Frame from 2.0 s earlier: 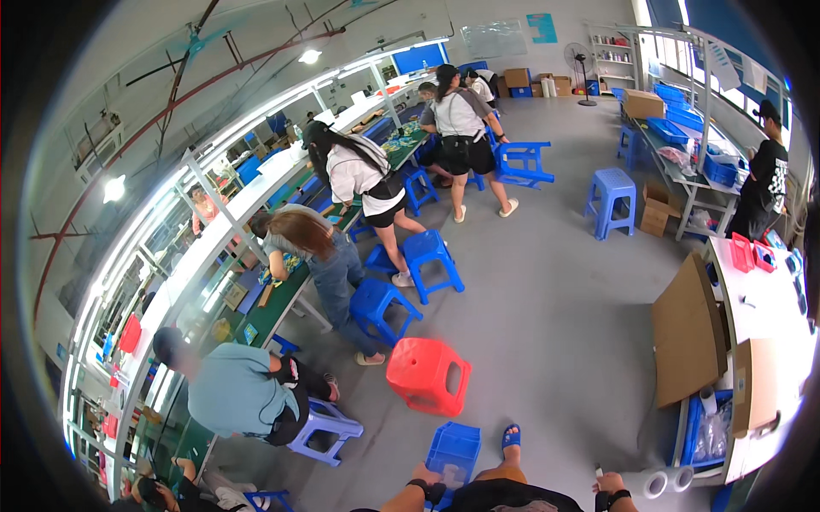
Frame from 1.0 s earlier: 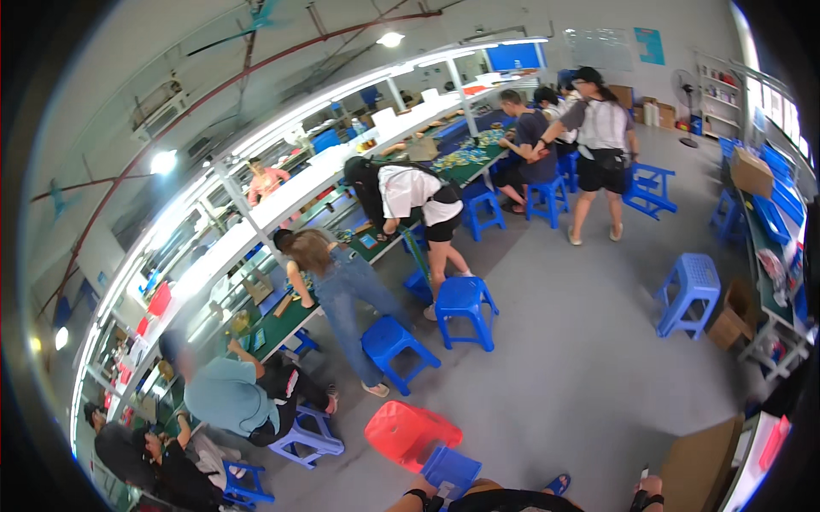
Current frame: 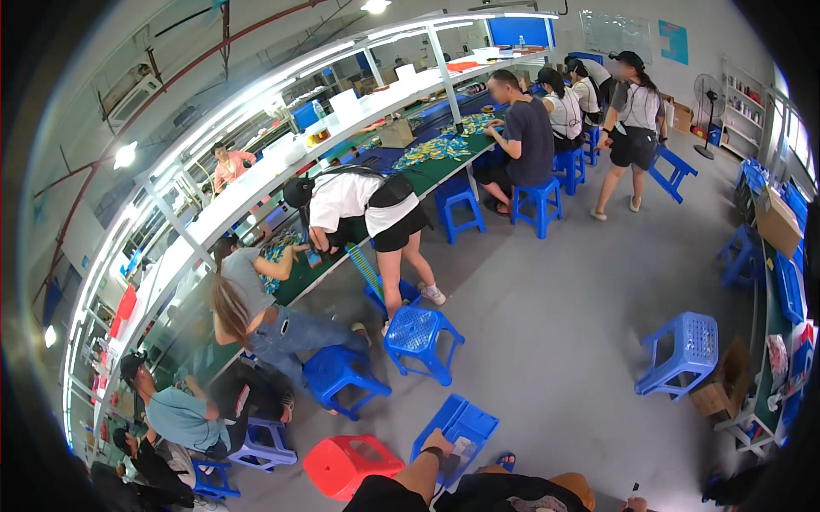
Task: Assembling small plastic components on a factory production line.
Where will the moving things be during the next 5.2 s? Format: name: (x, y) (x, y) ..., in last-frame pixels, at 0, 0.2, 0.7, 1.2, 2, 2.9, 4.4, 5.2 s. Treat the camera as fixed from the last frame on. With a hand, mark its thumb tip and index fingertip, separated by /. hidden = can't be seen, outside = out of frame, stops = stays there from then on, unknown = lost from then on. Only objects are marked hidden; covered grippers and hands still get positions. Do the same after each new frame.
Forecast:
blue plastic bin: (456, 436) (486, 389) (540, 391) (576, 336) (624, 213) (627, 193) (639, 155) (632, 141)
small marker pen: (634, 490) (643, 473) (695, 364) (699, 326) (717, 307) (700, 198) (673, 140) (674, 140)
left hand: (451, 445)/(440, 438) (479, 417)/(468, 408) (542, 404)/(526, 405) (581, 333)/(568, 335) (625, 221)/(612, 218) (630, 194)/(621, 199) (644, 156)/(639, 161) (638, 140)/(632, 143)
right hand: (624, 495)/(624, 500) (631, 479)/(635, 481) (694, 375)/(693, 374) (699, 333)/(697, 335) (715, 306)/(717, 313) (702, 200)/(703, 202) (674, 141)/(674, 143) (675, 142)/(675, 143)

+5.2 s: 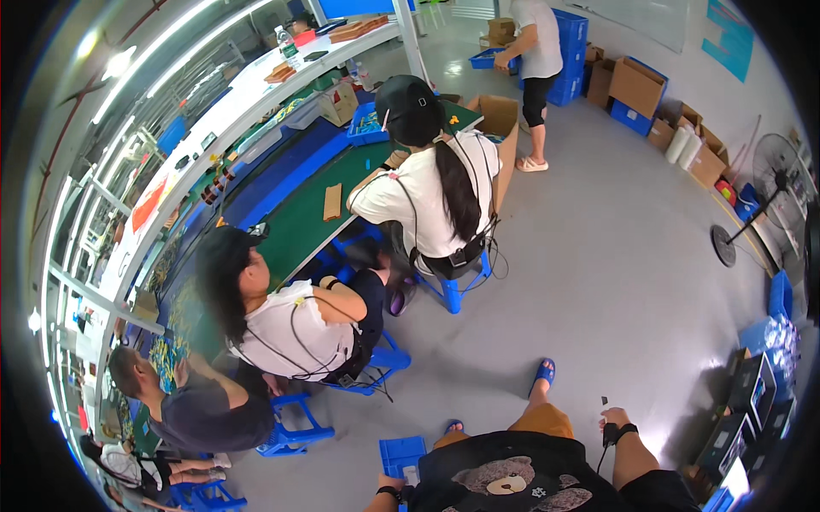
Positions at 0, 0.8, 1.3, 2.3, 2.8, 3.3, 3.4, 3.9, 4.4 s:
blue plastic bin: (404, 458) (457, 421) (435, 394) (514, 284) (564, 183) (569, 125) (570, 117) (549, 94) (532, 77)
small marker pen: (605, 404) (614, 285) (584, 261) (583, 169) (649, 150) (674, 161) (658, 148) (611, 81) (613, 88)
left hand: (408, 479)/(391, 474) (474, 435)/(458, 444) (447, 412)/(433, 422) (526, 284)/(517, 284) (570, 197)/(564, 201) (571, 127)/(558, 127) (576, 118)/(563, 117) unknown
right hand: (599, 417)/(599, 416) (618, 290)/(621, 294) (590, 265)/(592, 270) (587, 169)/(591, 176) (649, 156)/(652, 158) (673, 165)/(674, 167) (664, 150)/(666, 155) (613, 81)/(616, 86) (613, 87)/(616, 89)

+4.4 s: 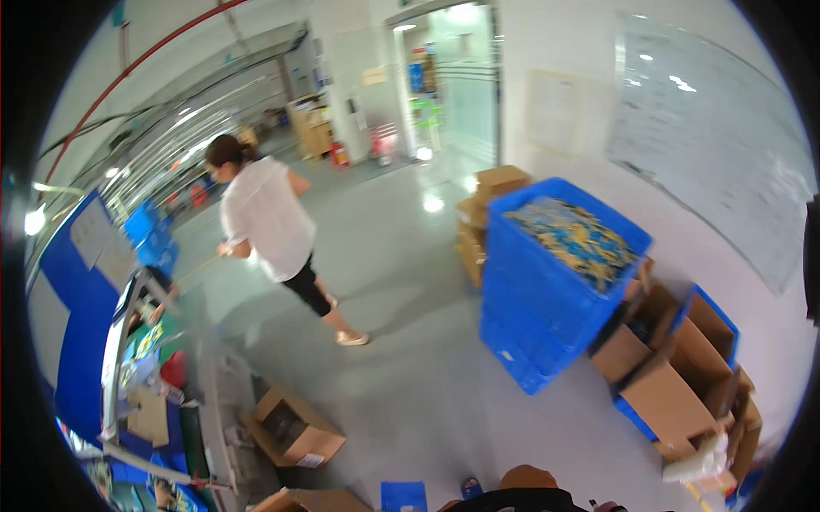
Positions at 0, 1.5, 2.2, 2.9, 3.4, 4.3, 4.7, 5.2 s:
blue plastic bin: (404, 498) (255, 292) (256, 344) outside outside hidden hidden hidden
small marker pen: (593, 504) (372, 263) (240, 315) (321, 505) hidden hidden hidden hidden
left hand: (411, 499)/(395, 493) (255, 297)/(248, 303) (278, 339)/(273, 353) outside outside unknown
right hand: (592, 507)/(596, 508) (369, 264)/(378, 265) (240, 310)/(247, 311) (325, 505)/(327, 498) unknown

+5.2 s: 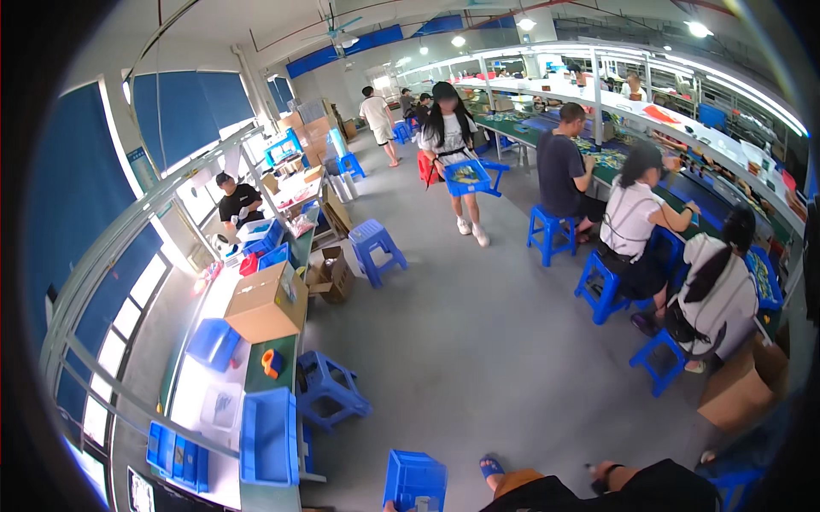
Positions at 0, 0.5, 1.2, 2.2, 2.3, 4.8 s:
blue plastic bin: (415, 481) (366, 307) (376, 195) (386, 151) (386, 149) (379, 117)
small marker pen: (591, 468) (425, 306) (432, 247) (428, 182) (428, 180) (391, 117)
left hand: (415, 506)/(399, 498) (360, 321)/(350, 315) (363, 203)/(362, 202) (381, 152)/(381, 152) (381, 151)/(381, 151) (374, 118)/(373, 118)
right hand: (589, 473)/(594, 473) (427, 311)/(431, 316) (425, 247)/(428, 255) (424, 182)/(426, 186) (424, 180)/(427, 183) (390, 117)/(391, 119)

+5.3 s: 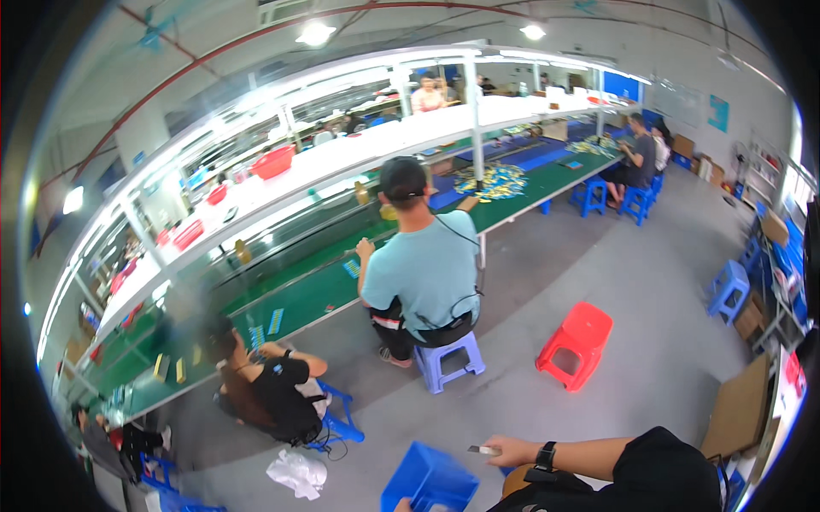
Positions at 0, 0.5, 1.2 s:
blue plastic bin: (428, 481) (568, 339) (559, 235)
small marker pen: (483, 449) (590, 316) (583, 227)
left hand: (433, 510)/(415, 502) (554, 357)/(546, 342) (548, 237)/(547, 227)
right hand: (486, 465)/(481, 453) (587, 331)/(582, 316) (580, 233)/(583, 229)

